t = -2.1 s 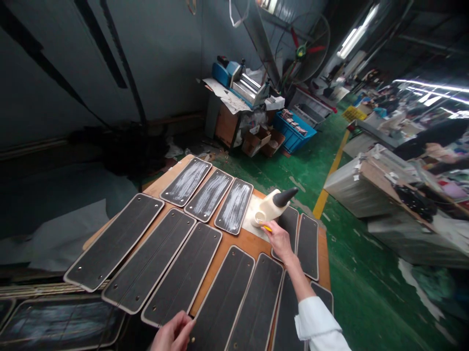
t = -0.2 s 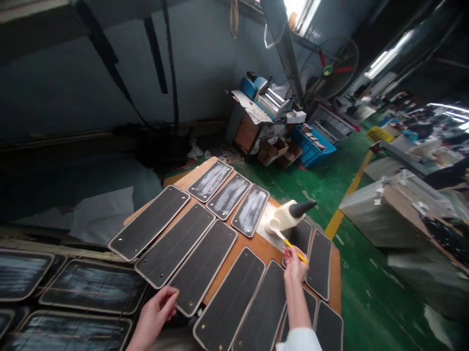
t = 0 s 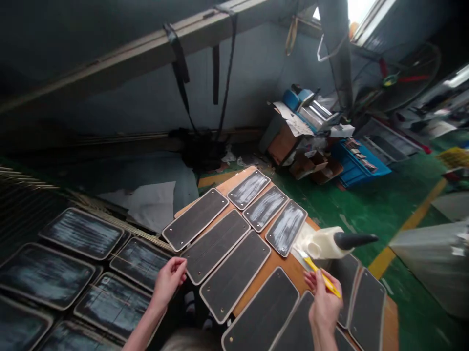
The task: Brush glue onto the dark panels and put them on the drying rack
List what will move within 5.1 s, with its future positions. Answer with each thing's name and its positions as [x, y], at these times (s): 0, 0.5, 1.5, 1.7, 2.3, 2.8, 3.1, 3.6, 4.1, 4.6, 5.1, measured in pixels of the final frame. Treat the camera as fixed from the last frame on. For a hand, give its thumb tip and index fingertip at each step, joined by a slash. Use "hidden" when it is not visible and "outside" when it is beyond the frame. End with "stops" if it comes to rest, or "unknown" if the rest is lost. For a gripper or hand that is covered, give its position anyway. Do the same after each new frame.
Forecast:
yellow-handled glue brush: [317, 271] [222, 209] [217, 204] [207, 219] [209, 208] [175, 243] [195, 210] [170, 234] [204, 201] [179, 236] [177, 247]
left hand: [189, 261]/[187, 263] [173, 239]/[171, 248] [176, 241]/[174, 245] [176, 240]/[174, 245] [174, 241]/[174, 245] stops
right hand: [317, 271]/[322, 270] [222, 212]/[220, 209] [216, 205]/[214, 202] [205, 220]/[203, 218] [207, 209]/[205, 206] [175, 245]/[171, 242] [194, 214]/[191, 212] [170, 235]/[167, 233] [201, 202]/[202, 201] [180, 237]/[177, 235] [178, 249]/[174, 247]

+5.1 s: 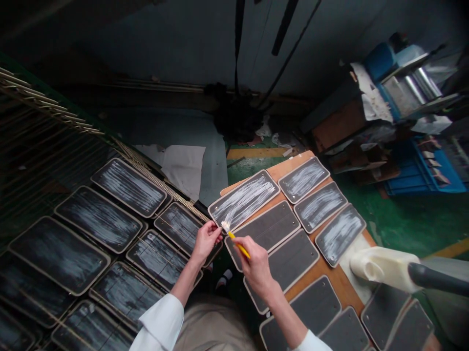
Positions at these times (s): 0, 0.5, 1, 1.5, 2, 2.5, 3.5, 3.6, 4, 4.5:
yellow-handled glue brush: [237, 242] [252, 216] [250, 219] [281, 241] [316, 240] [269, 288] [309, 236] [300, 239] [262, 276] [307, 228]
left hand: [223, 228]/[221, 229] [222, 227]/[212, 211] [223, 230]/[214, 215] [229, 246]/[225, 250] [245, 258]/[239, 261] [245, 260]/[239, 261] [239, 260]/[236, 263] stops
right hand: [239, 244]/[234, 241] [258, 219]/[257, 215] [259, 224]/[258, 219] [288, 246]/[285, 240] [315, 244]/[310, 236] [273, 294]/[266, 288] [308, 240]/[304, 234] [299, 244]/[294, 238] [266, 281]/[260, 277] [306, 233]/[302, 226]

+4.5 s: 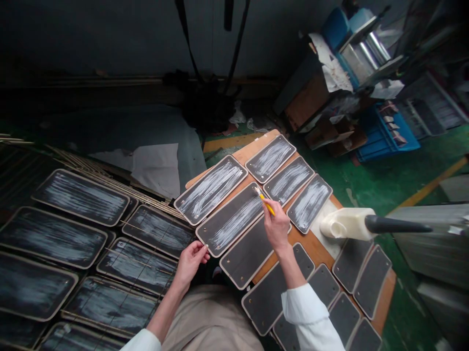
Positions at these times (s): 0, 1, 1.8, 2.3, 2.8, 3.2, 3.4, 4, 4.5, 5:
yellow-handled glue brush: [266, 203] [258, 202] [305, 248] [268, 293] [292, 249] [257, 300] [288, 256] [255, 285] [295, 237] [254, 285]
left hand: [209, 246]/[207, 250] [208, 245]/[207, 249] [233, 273]/[229, 274] [237, 275]/[232, 275] stops
right hand: [265, 207]/[262, 202] [257, 206]/[254, 201] [304, 252]/[299, 245] [269, 302]/[262, 295] [291, 258]/[286, 251] [262, 305]/[256, 299] [290, 262]/[286, 257] [258, 292]/[251, 285] [296, 240]/[291, 234] [256, 293]/[248, 288]

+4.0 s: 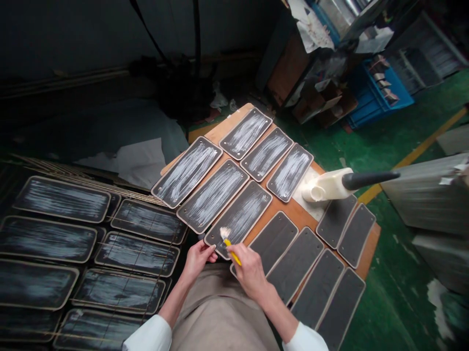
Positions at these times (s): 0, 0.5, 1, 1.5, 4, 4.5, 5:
yellow-handled glue brush: [231, 249] [265, 202] [229, 249] [234, 258] [357, 221] [348, 228] [343, 224]
right hand: [233, 253]/[227, 249] [265, 204]/[263, 200] [230, 255]/[223, 252] [238, 263]/[232, 260] [366, 225]/[360, 222] [359, 228]/[350, 229] [354, 223]/[346, 228]

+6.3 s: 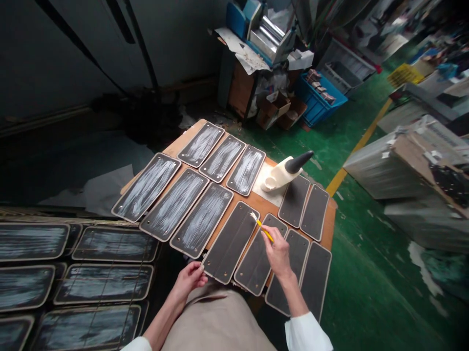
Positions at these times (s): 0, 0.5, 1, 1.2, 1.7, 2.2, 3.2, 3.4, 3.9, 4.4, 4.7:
yellow-handled glue brush: [262, 227] [259, 223] [240, 267] [230, 289] [251, 220] [221, 287] [223, 257] [241, 223] [217, 272] [229, 286] [278, 261]
left hand: [205, 266]/[205, 267] [205, 265]/[204, 265] [205, 265]/[204, 265] [205, 265]/[204, 265] [205, 265]/[204, 266] [205, 264]/[204, 265] [205, 264]/[204, 265] [205, 264]/[204, 265] [205, 264]/[204, 264] [207, 265]/[204, 264] [219, 282]/[217, 283]
right hand: [265, 233]/[260, 226] [259, 227]/[256, 221] [241, 274]/[236, 269] [233, 294]/[227, 290] [251, 225]/[249, 220] [225, 292]/[220, 289] [226, 263]/[222, 261] [241, 227]/[238, 222] [219, 279]/[215, 277] [234, 291]/[229, 286] [280, 268]/[276, 261]

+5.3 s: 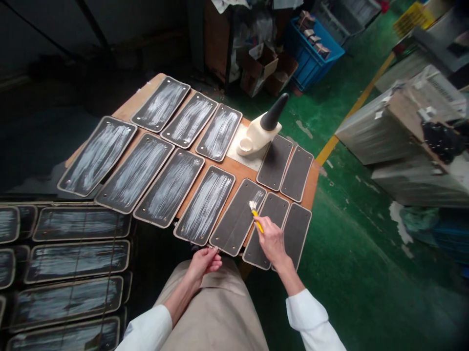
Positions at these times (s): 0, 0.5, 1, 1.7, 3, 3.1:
yellow-handled glue brush: [256, 217] [250, 255] [244, 262] [236, 252] [230, 244] [238, 227]
right hand: [258, 224]/[254, 219] [253, 261]/[247, 255] [248, 268]/[242, 264] [239, 259]/[234, 255] [235, 244]/[231, 244] [242, 228]/[239, 227]

